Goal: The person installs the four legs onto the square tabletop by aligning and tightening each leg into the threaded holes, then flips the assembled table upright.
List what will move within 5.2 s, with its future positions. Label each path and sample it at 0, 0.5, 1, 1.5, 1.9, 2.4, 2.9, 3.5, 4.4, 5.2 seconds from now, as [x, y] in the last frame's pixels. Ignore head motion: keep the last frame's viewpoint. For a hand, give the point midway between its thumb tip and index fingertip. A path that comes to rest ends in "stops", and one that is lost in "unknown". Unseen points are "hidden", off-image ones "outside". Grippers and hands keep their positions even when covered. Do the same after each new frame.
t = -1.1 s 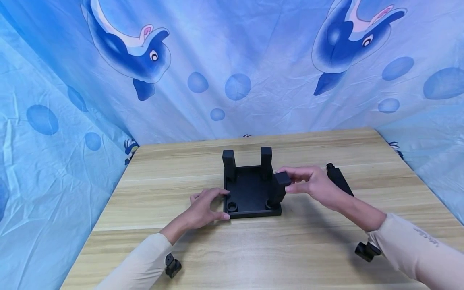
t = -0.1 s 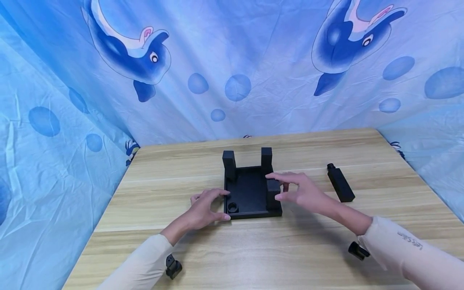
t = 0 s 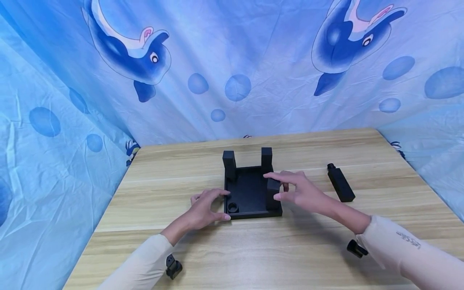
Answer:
right hand: [266, 187] [270, 194] [267, 193] [272, 192] [268, 187] [268, 190] [269, 184] [270, 191] [269, 190] [276, 186]

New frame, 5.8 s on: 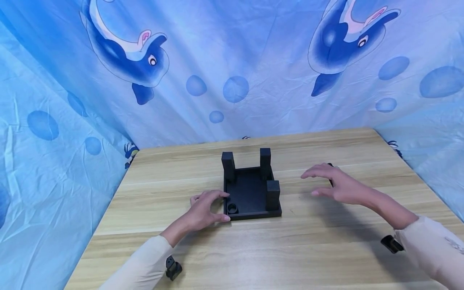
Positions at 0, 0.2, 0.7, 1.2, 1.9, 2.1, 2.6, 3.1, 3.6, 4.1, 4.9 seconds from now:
black square table leg: [332, 181] [332, 181] [332, 181] [332, 181] [336, 180] [335, 181] [332, 181] [325, 173] [318, 170] [300, 164] [271, 162]
right hand: [304, 187] [311, 189] [329, 187] [345, 193] [347, 196] [346, 196] [337, 190] [328, 167] [322, 162] [303, 158] [273, 154]

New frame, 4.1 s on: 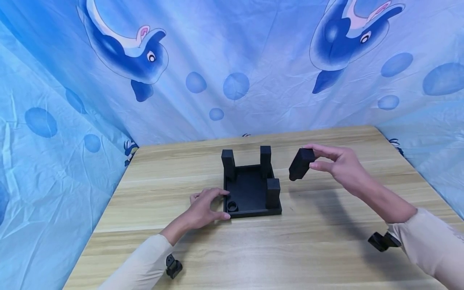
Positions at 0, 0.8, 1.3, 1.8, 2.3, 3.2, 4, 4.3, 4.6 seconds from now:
black square table leg: [301, 164] [273, 161] [252, 171] [232, 188] [227, 193] stops
right hand: [304, 156] [273, 153] [251, 164] [228, 182] [220, 185] [216, 190] [215, 187] [216, 191] [216, 195]

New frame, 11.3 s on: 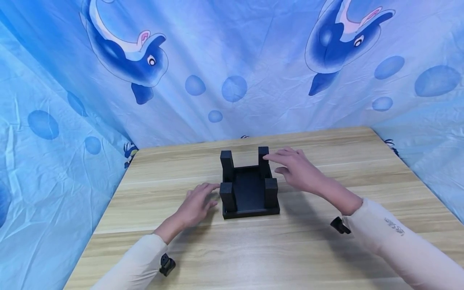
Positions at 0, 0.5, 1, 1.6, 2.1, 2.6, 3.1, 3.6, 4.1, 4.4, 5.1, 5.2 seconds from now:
black square tabletop: [249, 192] [249, 192] [249, 192] [250, 185] [252, 185] [247, 181] [242, 171] [253, 164] [249, 152] [246, 152] [244, 141] [245, 144]
black square table leg: [270, 193] [270, 193] [270, 193] [271, 186] [274, 188] [271, 185] [268, 166] [278, 154] [270, 130] [267, 127] hidden hidden
black square table leg: [228, 197] [228, 197] [228, 197] [227, 197] [227, 199] [225, 197] [226, 185] [228, 177] [227, 151] [227, 147] hidden hidden
left hand: [215, 195] [217, 191] [217, 195] [217, 192] [216, 188] [215, 190] [216, 197] [217, 195] [219, 190] [217, 189] [215, 182] [216, 182]
right hand: [266, 166] [272, 179] [277, 194] [280, 187] [277, 182] [281, 182] [282, 186] [283, 188] [282, 180] [293, 181] [289, 177] [289, 177]

